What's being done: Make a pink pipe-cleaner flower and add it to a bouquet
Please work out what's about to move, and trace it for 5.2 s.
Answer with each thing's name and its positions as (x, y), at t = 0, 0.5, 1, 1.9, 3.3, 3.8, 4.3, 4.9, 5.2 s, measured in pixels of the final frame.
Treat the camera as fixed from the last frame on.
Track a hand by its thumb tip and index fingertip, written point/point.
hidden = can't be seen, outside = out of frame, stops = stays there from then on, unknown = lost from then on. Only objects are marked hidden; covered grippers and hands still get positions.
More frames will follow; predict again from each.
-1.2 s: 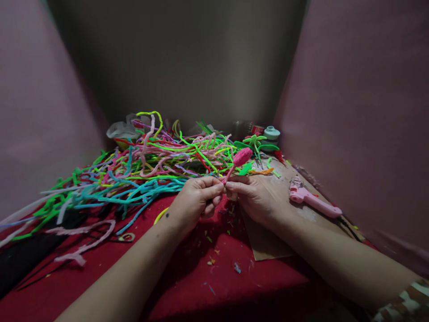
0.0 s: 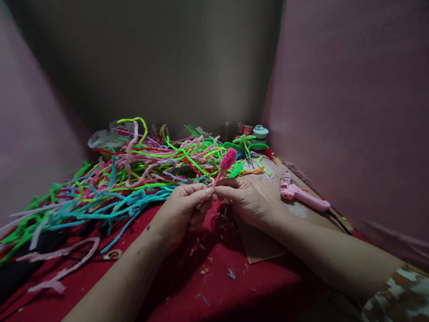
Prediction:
left hand: (216, 188)/(214, 199) (216, 190)/(209, 203) (213, 191)/(213, 203) (213, 193)/(209, 205) (208, 192)/(211, 198) (216, 189)/(214, 196) (216, 196)/(216, 201) (218, 190)/(213, 200) (216, 193)/(216, 201)
right hand: (217, 190)/(214, 191) (217, 192)/(214, 195) (214, 192)/(221, 200) (216, 194)/(217, 201) (213, 193)/(215, 205) (215, 191)/(209, 191) (215, 188)/(222, 198) (215, 188)/(210, 192) (215, 191)/(209, 189)

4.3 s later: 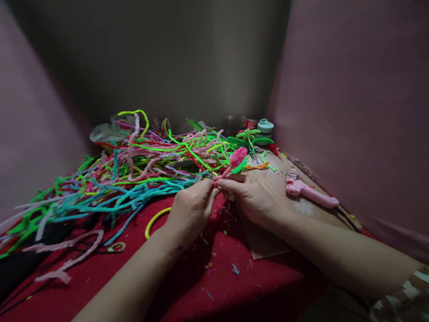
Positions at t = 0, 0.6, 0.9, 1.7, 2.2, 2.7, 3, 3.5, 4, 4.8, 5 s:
left hand: (219, 191)/(218, 196) (221, 185)/(216, 195) (219, 189)/(219, 196) (216, 185)/(215, 196) (220, 184)/(213, 199) stops
right hand: (218, 183)/(226, 194) (218, 184)/(213, 187) (218, 186)/(211, 184) (221, 182)/(222, 191) (220, 184)/(223, 195) (221, 185)/(222, 194) (219, 186)/(227, 199) (221, 187)/(220, 200) (223, 186)/(218, 194) (223, 189)/(229, 202) (221, 185)/(225, 199)

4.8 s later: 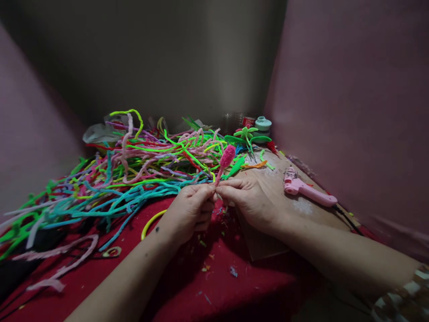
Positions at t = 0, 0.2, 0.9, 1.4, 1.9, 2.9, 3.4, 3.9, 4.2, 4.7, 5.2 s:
left hand: (218, 186)/(212, 202) (215, 185)/(214, 199) (216, 193)/(213, 194) (211, 186)/(211, 198) (215, 187)/(215, 195) (214, 187)/(213, 197) (214, 188)/(214, 193) (213, 192)/(215, 197) (214, 188)/(215, 197) (214, 189)/(214, 196) (211, 191)/(216, 191)
right hand: (219, 191)/(225, 205) (217, 187)/(221, 202) (215, 184)/(222, 192) (213, 187)/(216, 197) (213, 188)/(207, 190) (210, 188)/(204, 192) (213, 189)/(206, 188) (210, 186)/(216, 196) (215, 182)/(218, 196) (213, 187)/(213, 194) (214, 187)/(226, 199)

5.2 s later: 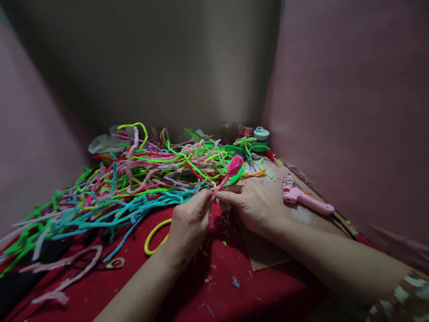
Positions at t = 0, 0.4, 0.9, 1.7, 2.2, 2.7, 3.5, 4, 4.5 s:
right hand: (217, 198)/(228, 210) (219, 197)/(222, 210) (218, 197)/(215, 204) (219, 195)/(214, 201) (222, 191)/(233, 202) (218, 194)/(234, 206) (218, 199)/(213, 196) (219, 196)/(219, 197) (218, 190)/(230, 206)

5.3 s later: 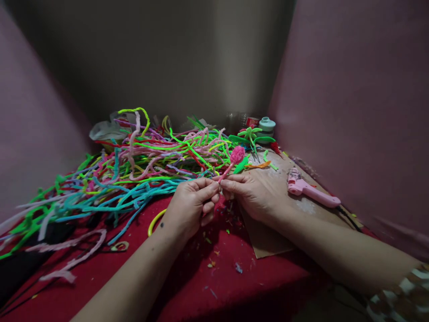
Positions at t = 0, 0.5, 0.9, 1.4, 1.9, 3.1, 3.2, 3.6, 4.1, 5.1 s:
left hand: (223, 184)/(218, 191) (224, 190)/(223, 194) (223, 185)/(221, 194) (221, 186)/(223, 193) (220, 191)/(219, 192) (221, 182)/(220, 194) (222, 187)/(218, 187) (215, 187)/(217, 194) (222, 186)/(219, 196) (215, 188)/(220, 190)
right hand: (222, 182)/(227, 195) (222, 182)/(224, 190) (222, 184)/(230, 197) (222, 185)/(218, 186) (223, 183)/(230, 195) (223, 186)/(224, 188) (223, 185)/(224, 188) (222, 184)/(225, 195) (219, 187)/(219, 193) (222, 182)/(231, 197)

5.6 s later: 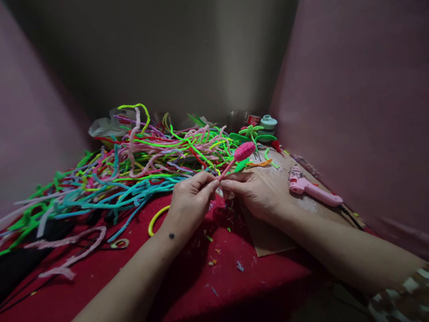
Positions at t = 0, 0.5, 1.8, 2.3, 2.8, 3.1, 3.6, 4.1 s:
right hand: (222, 185)/(226, 195) (225, 180)/(227, 185) (222, 184)/(220, 185) (223, 185)/(217, 180) (223, 176)/(231, 189) (223, 174)/(235, 193) (224, 185)/(221, 190) (222, 185)/(220, 184)

